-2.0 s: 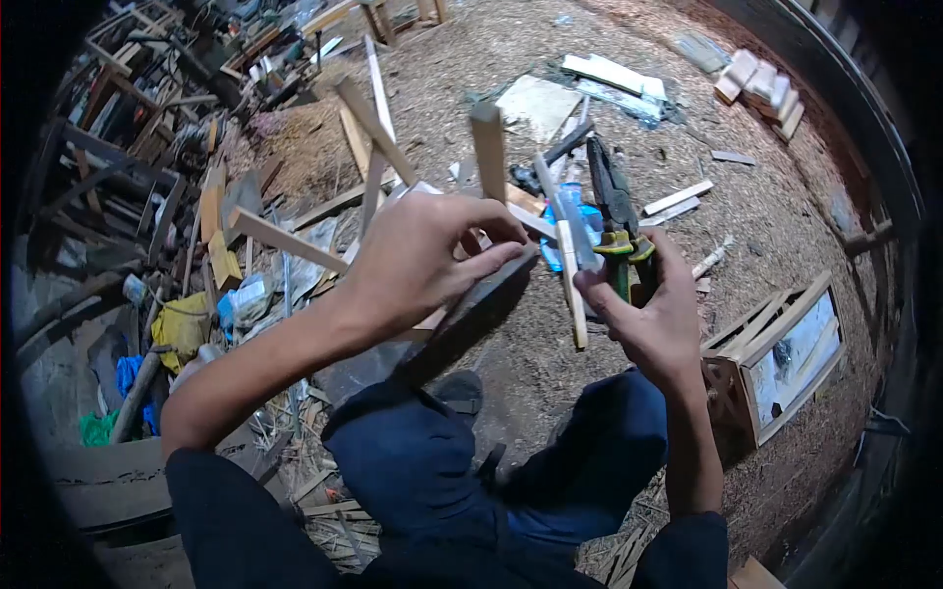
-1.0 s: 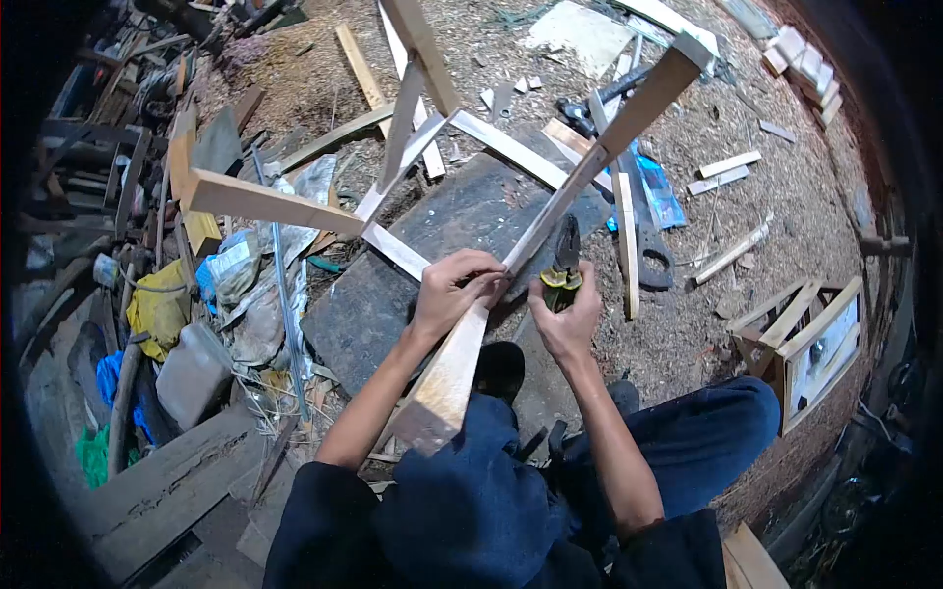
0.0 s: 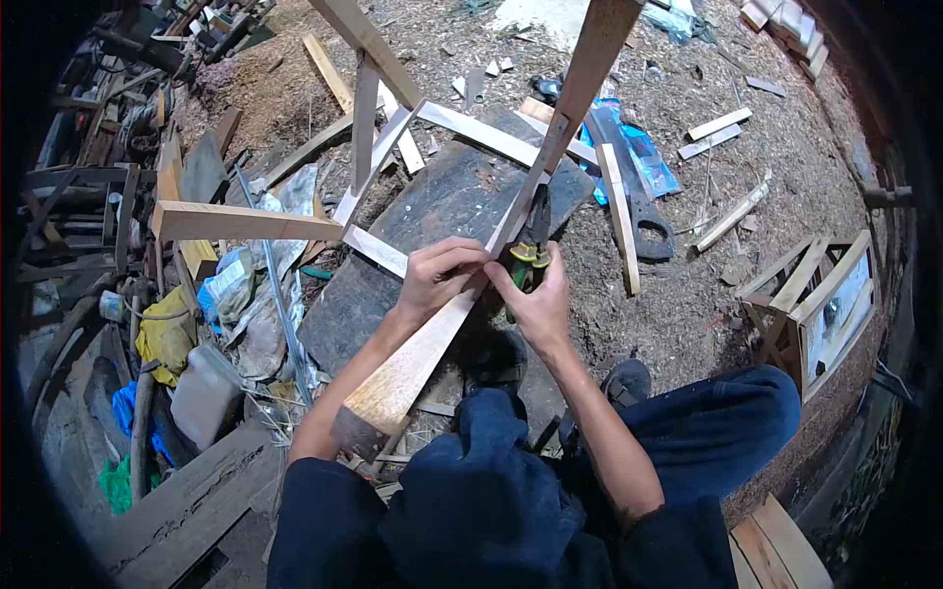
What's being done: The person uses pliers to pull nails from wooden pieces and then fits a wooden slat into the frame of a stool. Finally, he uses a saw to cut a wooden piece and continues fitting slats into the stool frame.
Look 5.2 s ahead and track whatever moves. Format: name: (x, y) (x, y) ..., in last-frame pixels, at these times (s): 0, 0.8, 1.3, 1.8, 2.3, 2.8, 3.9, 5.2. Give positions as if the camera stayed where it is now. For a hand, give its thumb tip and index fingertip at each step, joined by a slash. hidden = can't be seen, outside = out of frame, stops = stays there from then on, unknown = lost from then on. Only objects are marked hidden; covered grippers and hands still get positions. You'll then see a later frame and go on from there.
pliers with yellow-green handles: (530, 247) (567, 256) (534, 280) (499, 280) (500, 277) (508, 274) (517, 263) (516, 241)
right hand: (488, 268)/(526, 247) (539, 271)/(561, 255) (516, 310)/(552, 274) (503, 317)/(524, 270) (506, 311)/(525, 267) (509, 307)/(533, 261) (522, 302)/(543, 253) (495, 261)/(533, 234)

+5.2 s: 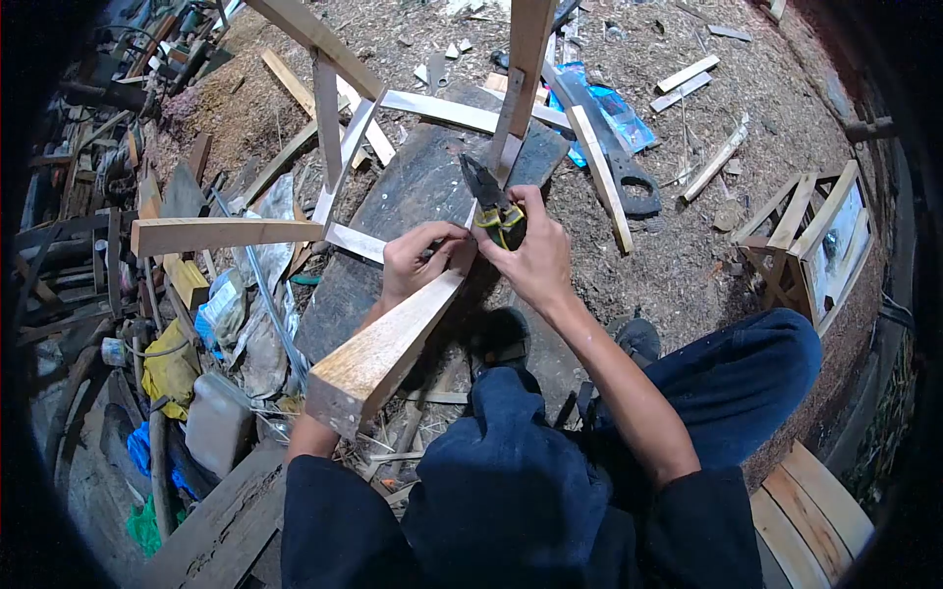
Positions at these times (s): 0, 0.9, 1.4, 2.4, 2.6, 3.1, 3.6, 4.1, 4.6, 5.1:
pliers with yellow-green handles: (495, 209) (503, 213) (493, 260) (489, 253) (485, 252) (497, 241) (495, 234) (492, 240) (523, 213) (512, 212)
right hand: (477, 232)/(512, 200) (488, 239)/(515, 208) (493, 283)/(512, 239) (491, 281)/(508, 237) (491, 281)/(506, 239) (495, 270)/(517, 228) (492, 261)/(514, 222) (491, 264)/(507, 226) (486, 227)/(518, 213) (482, 228)/(513, 207)

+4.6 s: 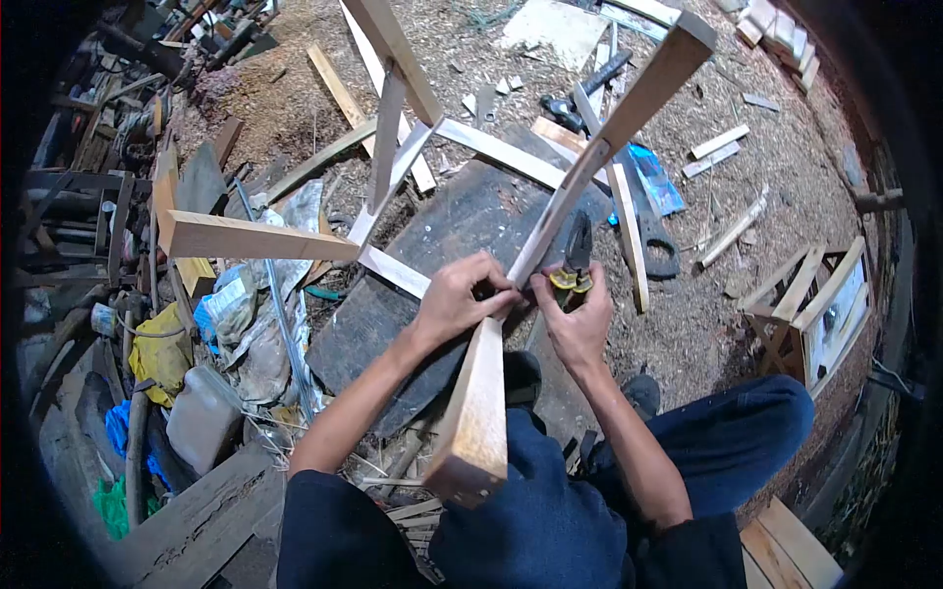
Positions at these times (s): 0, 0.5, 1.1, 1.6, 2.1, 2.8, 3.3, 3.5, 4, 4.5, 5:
pliers with yellow-green handles: (570, 271) (559, 268) (530, 316) (540, 315) (536, 316) (549, 285) (530, 301) (532, 321) (536, 305) (567, 303) (565, 281)
right hand: (534, 280)/(564, 270) (528, 280)/(560, 263) (537, 344)/(548, 300) (536, 347)/(563, 300) (527, 343)/(560, 301) (539, 308)/(565, 284) (536, 331)/(557, 303) (530, 334)/(557, 308) (539, 329)/(567, 307) (553, 324)/(585, 304) (530, 298)/(560, 286)

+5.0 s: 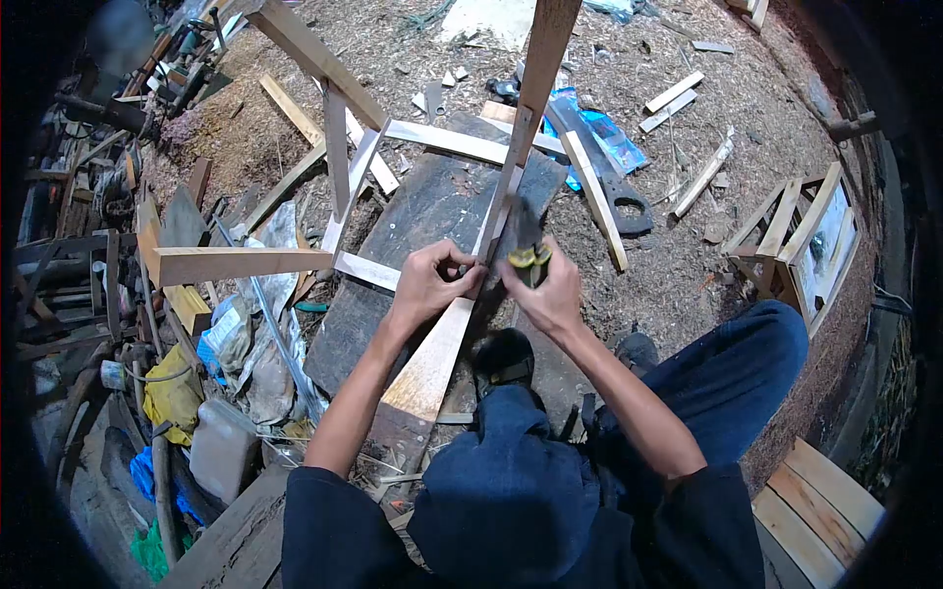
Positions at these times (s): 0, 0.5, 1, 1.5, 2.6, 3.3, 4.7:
pliers with yellow-green handles: (526, 250) (513, 227) (511, 231) (508, 229) (502, 230) (502, 280) (519, 284)
right hand: (495, 273)/(522, 257) (485, 253)/(516, 233) (484, 252)/(514, 236) (484, 253)/(514, 236) (487, 254)/(519, 236) (500, 303)/(520, 274) (500, 305)/(527, 275)

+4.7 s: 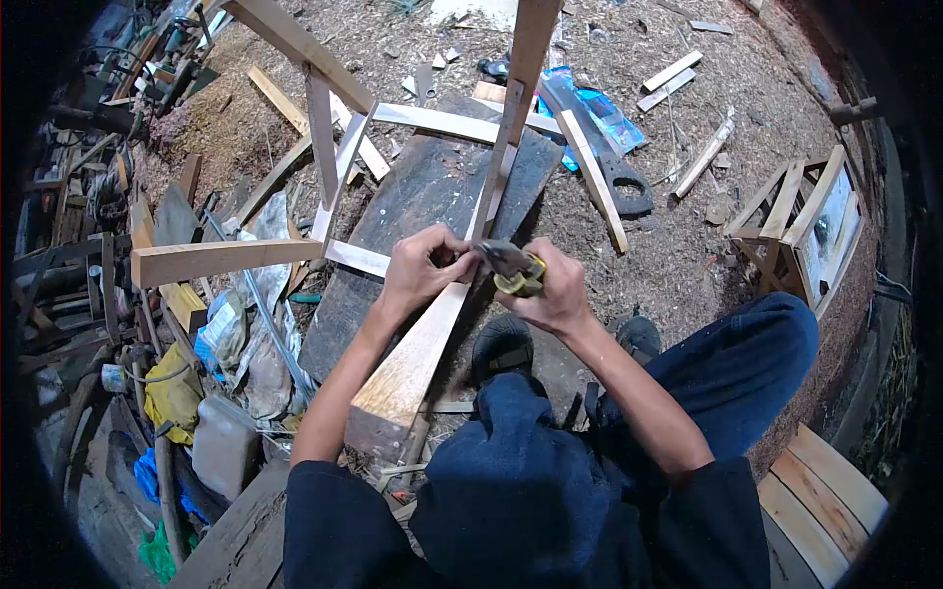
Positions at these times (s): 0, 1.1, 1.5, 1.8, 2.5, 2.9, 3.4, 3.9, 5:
pliers with yellow-green handles: (514, 268) (501, 263) (494, 260) (501, 269) (514, 254) (501, 254) (497, 268) (514, 251) (525, 254)
left hand: (469, 256)/(454, 252) (468, 255)/(452, 249) (468, 262)/(457, 252) (464, 261)/(457, 253) (475, 258)/(460, 257) (473, 256)/(456, 258) (468, 257)/(457, 254) (470, 257)/(461, 255) (483, 203)/(492, 180)
right hand: (495, 290)/(522, 258) (494, 272)/(521, 249) (495, 283)/(519, 259) (496, 282)/(520, 259) (507, 278)/(533, 253) (505, 285)/(527, 255) (506, 286)/(524, 254) (496, 275)/(529, 249) (523, 284)/(542, 240)

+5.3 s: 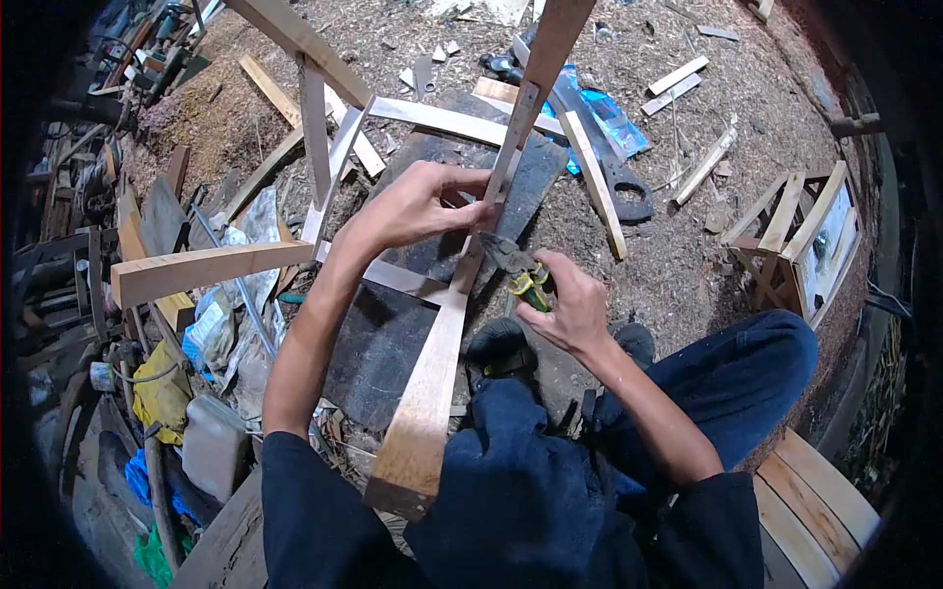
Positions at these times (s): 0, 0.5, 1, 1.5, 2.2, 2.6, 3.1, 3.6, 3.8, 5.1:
pliers with yellow-green handles: (522, 271) (518, 265) (506, 279) (492, 275) (499, 275) (503, 276) (523, 268) (527, 208) stops
left hand: (483, 212)/(493, 190) (484, 211)/(496, 189) (484, 211)/(493, 186) (484, 214)/(493, 193) (483, 210)/(486, 195) (483, 203)/(484, 190) (485, 207)/(481, 201) (481, 221)/(485, 206) (481, 220)/(485, 210) (498, 208)/(485, 224)
right hand: (523, 300)/(539, 255) (517, 292)/(533, 248) (517, 305)/(531, 268) (500, 299)/(523, 274) (524, 300)/(540, 275) (518, 304)/(539, 278) (513, 289)/(541, 269) (496, 225)/(521, 225) (498, 226)/(525, 230) (507, 224)/(537, 227)

